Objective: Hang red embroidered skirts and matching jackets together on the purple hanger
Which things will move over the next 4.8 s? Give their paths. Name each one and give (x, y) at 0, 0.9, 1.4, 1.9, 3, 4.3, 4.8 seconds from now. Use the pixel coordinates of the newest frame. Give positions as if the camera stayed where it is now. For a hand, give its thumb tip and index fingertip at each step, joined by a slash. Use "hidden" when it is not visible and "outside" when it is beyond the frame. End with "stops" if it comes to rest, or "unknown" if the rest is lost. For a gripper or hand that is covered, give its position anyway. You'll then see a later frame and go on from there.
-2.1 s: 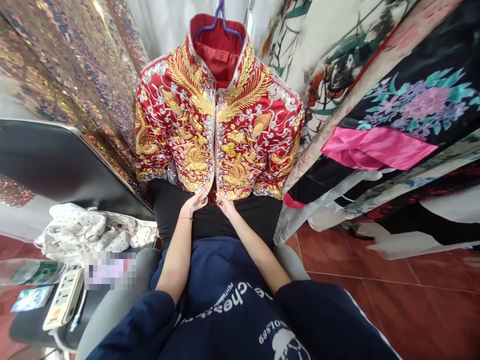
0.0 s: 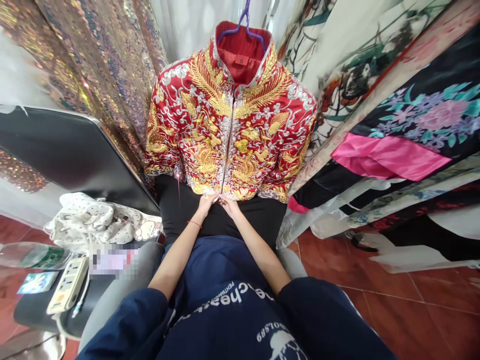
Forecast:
red and gold embroidered jacket: (228, 130) (229, 132) (230, 134) (226, 136) (223, 142) (217, 137) (224, 134)
right hand: (223, 191)/(221, 191) (218, 195)/(220, 202) (218, 186)/(218, 186) (219, 171)/(216, 177) (226, 104)/(218, 113) (250, 69)/(257, 46) (299, 59)/(290, 79)

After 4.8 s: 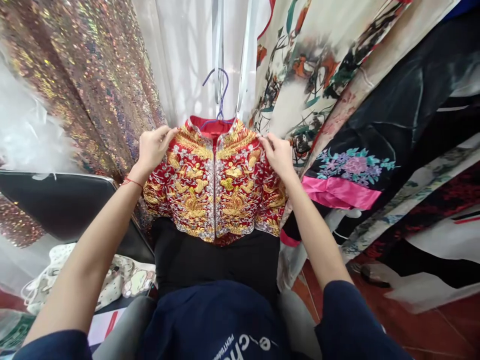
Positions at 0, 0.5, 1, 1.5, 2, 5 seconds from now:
left hand: (175, 131)/(170, 142) (174, 139)/(173, 154) (172, 143)/(172, 157) (173, 145)/(173, 158) (173, 147)/(175, 160) (209, 228)/(206, 235)
right hand: (260, 138)/(258, 145) (251, 148)/(256, 158) (252, 148)/(258, 158) (241, 160)/(243, 150) (217, 160)/(217, 161) (216, 231)/(218, 233)

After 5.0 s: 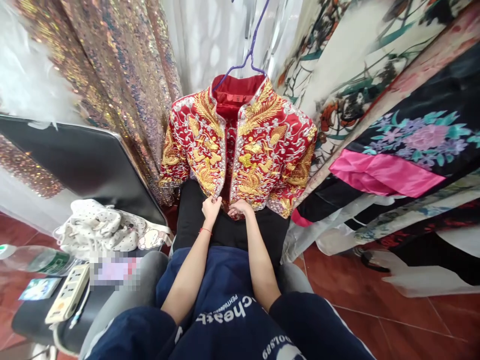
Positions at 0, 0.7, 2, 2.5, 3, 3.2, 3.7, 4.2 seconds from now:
red and gold embroidered jacket: (234, 150) (233, 152) (245, 150) (245, 152) (249, 159) (253, 161) (263, 165) (286, 156)
left hand: (217, 198)/(214, 204) (215, 127)/(190, 110) unknown
right hand: (224, 202)/(226, 203) (259, 105)/(272, 91) (273, 100)/(272, 114) (269, 100)/(271, 113) (265, 104)/(267, 116) (265, 105)/(266, 119) (286, 128)/(285, 141) (353, 102)/(324, 133)

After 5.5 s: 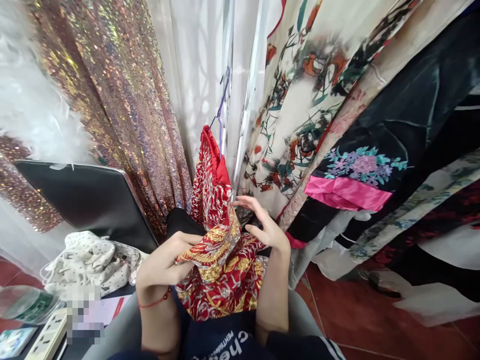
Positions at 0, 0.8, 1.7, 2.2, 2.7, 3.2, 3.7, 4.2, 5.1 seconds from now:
red and gold embroidered jacket: (221, 270) (209, 248) (213, 243) (221, 222) (180, 165) (101, 155) (78, 191) (86, 184) (94, 180)
red embroidered skirt: (212, 185) (212, 185) (212, 185) (212, 185) (212, 185) (212, 185) (212, 185) (212, 185) (222, 174)
right hand: (245, 223)/(237, 199) (281, 242)/(276, 242) (233, 200)/(230, 195) (241, 188)/(242, 182) (192, 158)/(189, 141) (103, 159)/(101, 152) (95, 218)/(101, 222) (117, 230)/(106, 226) (215, 174)/(216, 178)

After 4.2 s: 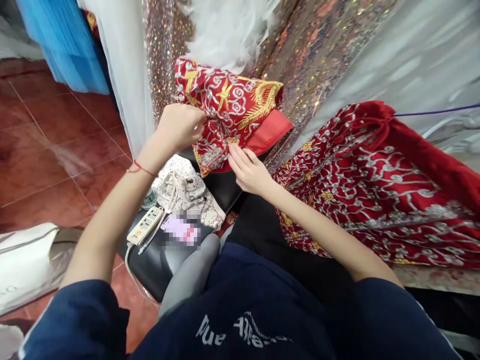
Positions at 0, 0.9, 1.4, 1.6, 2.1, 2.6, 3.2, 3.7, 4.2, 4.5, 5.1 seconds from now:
red and gold embroidered jacket: (229, 112) (212, 117) stops
red embroidered skirt: (367, 190) (380, 193) (411, 189) (396, 193) (365, 193) (403, 192) (412, 190) (404, 194) (390, 193) (393, 193) (412, 196)
left hand: (204, 130)/(213, 121) (414, 89)/(391, 103) (412, 114)/(382, 129) (407, 118)/(385, 129) (397, 128)/(388, 125) (381, 146)/(405, 126) (387, 149)/(421, 122) (362, 147)/(406, 126) (357, 138)/(401, 121) (365, 136)/(402, 108) (394, 140)/(384, 141)
right hand: (235, 177)/(224, 167) (372, 174)/(361, 178) (341, 161)/(345, 163) (357, 162)/(343, 171) (334, 208)/(324, 213) (385, 158)/(373, 156) (410, 158)/(390, 161) (410, 190)/(376, 198) (450, 248)/(380, 247) outside/(475, 277) (409, 167)/(398, 172)

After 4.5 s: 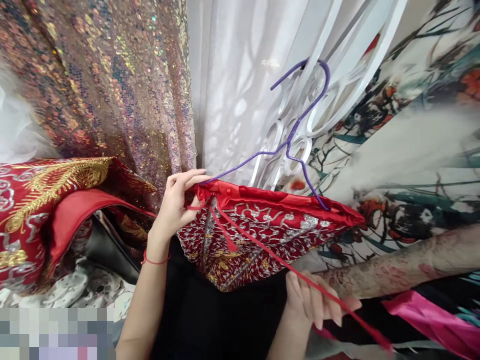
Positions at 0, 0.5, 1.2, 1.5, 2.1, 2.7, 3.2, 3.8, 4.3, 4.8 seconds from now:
red embroidered skirt: (259, 230) (264, 238) (264, 261) (260, 252) (253, 262) (253, 253) (247, 257) (257, 299) (257, 336) (250, 343)
left hand: (197, 196)/(204, 170) (211, 199)/(211, 198) (216, 201)/(214, 203) (220, 196)/(219, 198) (205, 188)/(196, 177) (173, 178)/(175, 172) (171, 200)/(177, 195) (193, 247)/(195, 239) (248, 334)/(235, 284) (230, 303)/(247, 296)
right hand: (354, 304)/(321, 325) (233, 222)/(234, 223) (210, 215)/(207, 232) unknown

